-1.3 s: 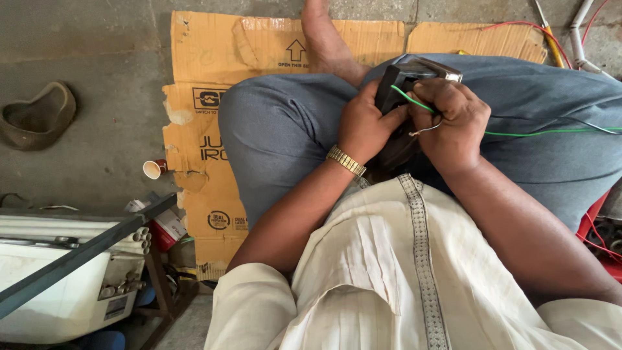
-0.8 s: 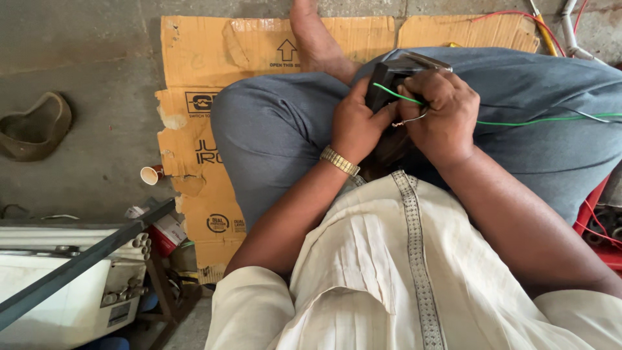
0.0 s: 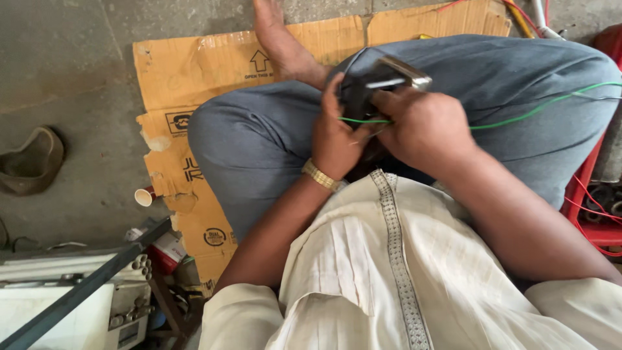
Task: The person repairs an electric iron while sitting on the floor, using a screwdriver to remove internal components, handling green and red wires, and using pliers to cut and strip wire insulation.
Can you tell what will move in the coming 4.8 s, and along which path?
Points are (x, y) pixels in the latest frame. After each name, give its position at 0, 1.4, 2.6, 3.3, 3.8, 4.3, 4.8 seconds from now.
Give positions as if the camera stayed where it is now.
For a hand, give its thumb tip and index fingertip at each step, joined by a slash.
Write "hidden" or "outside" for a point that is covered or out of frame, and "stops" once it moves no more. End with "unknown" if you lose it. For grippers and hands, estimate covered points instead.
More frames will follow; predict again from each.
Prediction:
electric iron with black handle: (374, 102) (395, 114) (412, 151) (417, 153) stops
green and black wires: (389, 122) (415, 124) (536, 75) (470, 113) (461, 114) (459, 115) (469, 106)
black ribbed rubber cord sleeve: hidden (396, 94) hidden (347, 75) (371, 105) (370, 111) (378, 112)
left hand: (381, 121)/(341, 74) (390, 92)/(387, 86) (386, 183)/(393, 155) (347, 74)/(340, 45) (362, 117)/(358, 100) (351, 119)/(355, 107) (366, 117)/(368, 99)
right hand: (378, 126)/(377, 98) (385, 127)/(403, 80) (516, 104)/(517, 94) (450, 125)/(452, 99) (448, 127)/(450, 101) (448, 124)/(453, 101) (457, 121)/(462, 94)

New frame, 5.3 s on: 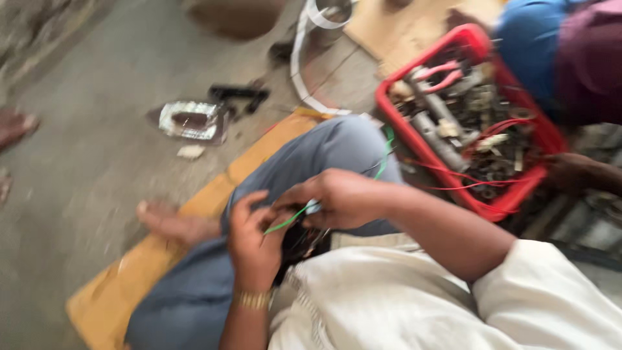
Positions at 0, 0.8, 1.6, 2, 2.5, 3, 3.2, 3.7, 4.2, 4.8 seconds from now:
electric iron with black handle: (303, 241) (303, 220) (311, 212) (309, 210) (310, 207) (313, 203) (316, 207) (313, 203) (313, 204) (291, 212)
green and black wires: (296, 214) (362, 211) (362, 212) (424, 159) (460, 111) (403, 129) (380, 174) (354, 214) (442, 115) (420, 132)
black ribbed rubber cord sleeve: (284, 211) (345, 209) (348, 205) (387, 162) (439, 96) (375, 151) (367, 189) (399, 144) (433, 95) (408, 116)
left hand: (289, 216)/(272, 205) (301, 244)/(306, 226) (312, 239)/(317, 218) (304, 239)/(315, 214) (308, 236)/(314, 213) (316, 232)/(324, 209) (321, 235)/(327, 215) (323, 234)/(328, 214) (315, 231)/(320, 210) (285, 251)/(288, 219)
right hand: (308, 225)/(278, 206) (353, 221)/(343, 206) (356, 211)/(344, 201) (420, 152)/(403, 149) (463, 92)/(445, 90) (390, 148)/(382, 139) (371, 188)/(362, 178) (365, 215)/(347, 207) (458, 89)/(440, 98) (433, 102)/(417, 115)

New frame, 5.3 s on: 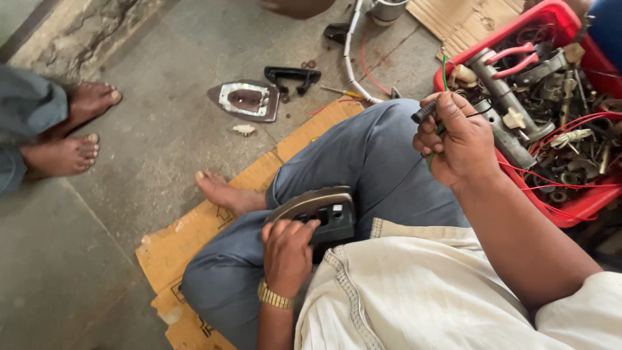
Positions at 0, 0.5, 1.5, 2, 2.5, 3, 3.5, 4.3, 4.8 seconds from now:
green and black wires: (442, 112) (376, 192) (337, 240) (345, 259) (345, 254) (347, 255) (345, 258) (342, 253) (351, 240)
black ribbed rubber cord sleeve: (425, 113) (369, 194) (312, 241) (322, 271) (314, 258) (314, 262) (319, 268) (324, 259) (334, 257)
left hand: (308, 241)/(318, 222) (300, 226)/(314, 230) (320, 244)/(320, 230) (327, 274)/(328, 261) (315, 261)/(310, 241) (319, 264)/(312, 251) (322, 269)/(316, 263) (317, 266)/(317, 256) (323, 264)/(322, 255)
right hand: (447, 96)/(430, 104) (373, 204)/(368, 195) (349, 240)/(347, 239) (353, 256)/(346, 249) (359, 253)/(351, 250) (355, 254)/(349, 254) (352, 257)/(346, 252) (350, 257)/(346, 252) (350, 238)/(346, 235)

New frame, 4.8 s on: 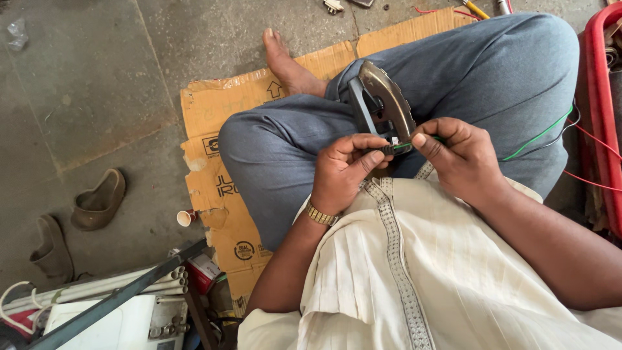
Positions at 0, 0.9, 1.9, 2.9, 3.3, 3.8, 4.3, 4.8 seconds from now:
green and black wires: (418, 142) (439, 144) (440, 154) (434, 156) (430, 151) (403, 138) (429, 130) (426, 139)
black ribbed rubber cord sleeve: (394, 150) (400, 149) (397, 149) (397, 150) (403, 148) (431, 137) (451, 131) (448, 142)
left hand: (378, 153)/(381, 143) (383, 152)/(385, 147) (386, 154)/(387, 143) (391, 159)/(387, 149) (385, 153)/(385, 137) (374, 144)/(373, 137) (356, 140)/(354, 125) (357, 142)/(357, 129)
right hand: (418, 139)/(414, 136) (418, 142)/(421, 144) (409, 148)/(409, 142) (409, 158)/(413, 127) (410, 156)/(409, 135) (435, 143)/(435, 127) (452, 134)/(452, 125) (444, 145)/(443, 136)

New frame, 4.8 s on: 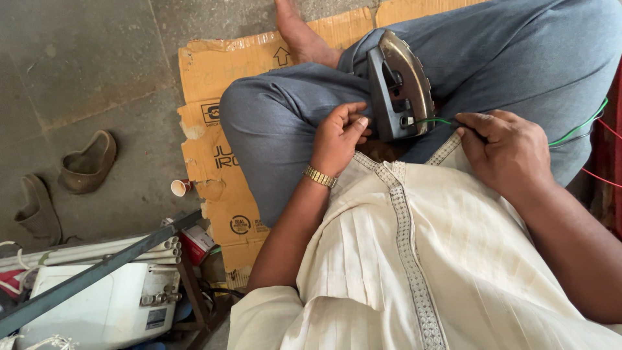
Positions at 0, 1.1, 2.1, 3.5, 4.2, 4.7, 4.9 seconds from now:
electric iron with black handle: (399, 87) (389, 90) (362, 131) (370, 114) (379, 99) (372, 101) (367, 103)
green and black wires: (442, 121) (496, 116) (425, 133) (428, 125) (434, 103) (422, 103) (490, 103)
left hand: (365, 121)/(366, 106) (371, 134)/(371, 133) (370, 152)/(368, 150) (369, 127)/(371, 127) (388, 113)/(380, 99) (377, 136)/(379, 115) (375, 132)/(383, 117)
right hand: (462, 128)/(461, 118) (413, 132)/(405, 119) (381, 112)/(381, 122) (394, 103)/(391, 97) (451, 109)/(450, 107) (429, 101)/(427, 93) (415, 116)/(398, 88)

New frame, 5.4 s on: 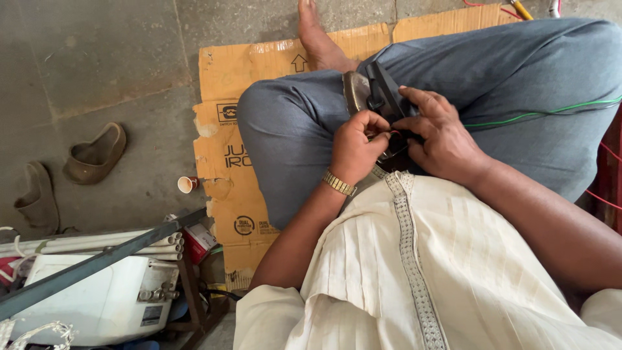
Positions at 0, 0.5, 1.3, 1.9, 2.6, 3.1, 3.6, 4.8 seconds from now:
electric iron with black handle: (379, 105) (384, 100) (388, 90) (385, 83) (385, 81) (384, 82) (382, 82) (389, 81)
green and black wires: (481, 124) (493, 122) (516, 115) (563, 103) (576, 99) (587, 98) (579, 100) (587, 98)
left hand: (389, 134)/(386, 128) (378, 118)/(375, 94) (409, 110)/(406, 107) (431, 118)/(423, 105) (424, 118)/(424, 112) (418, 125)/(418, 119) (421, 131)/(424, 128) (425, 128)/(427, 121)
right hand: (410, 147)/(396, 126) (403, 124)/(400, 112) (426, 90)/(422, 87) (425, 85)/(429, 82) (422, 84)/(415, 86) (426, 111)/(414, 104) (409, 97)/(406, 86) (441, 118)/(420, 105)

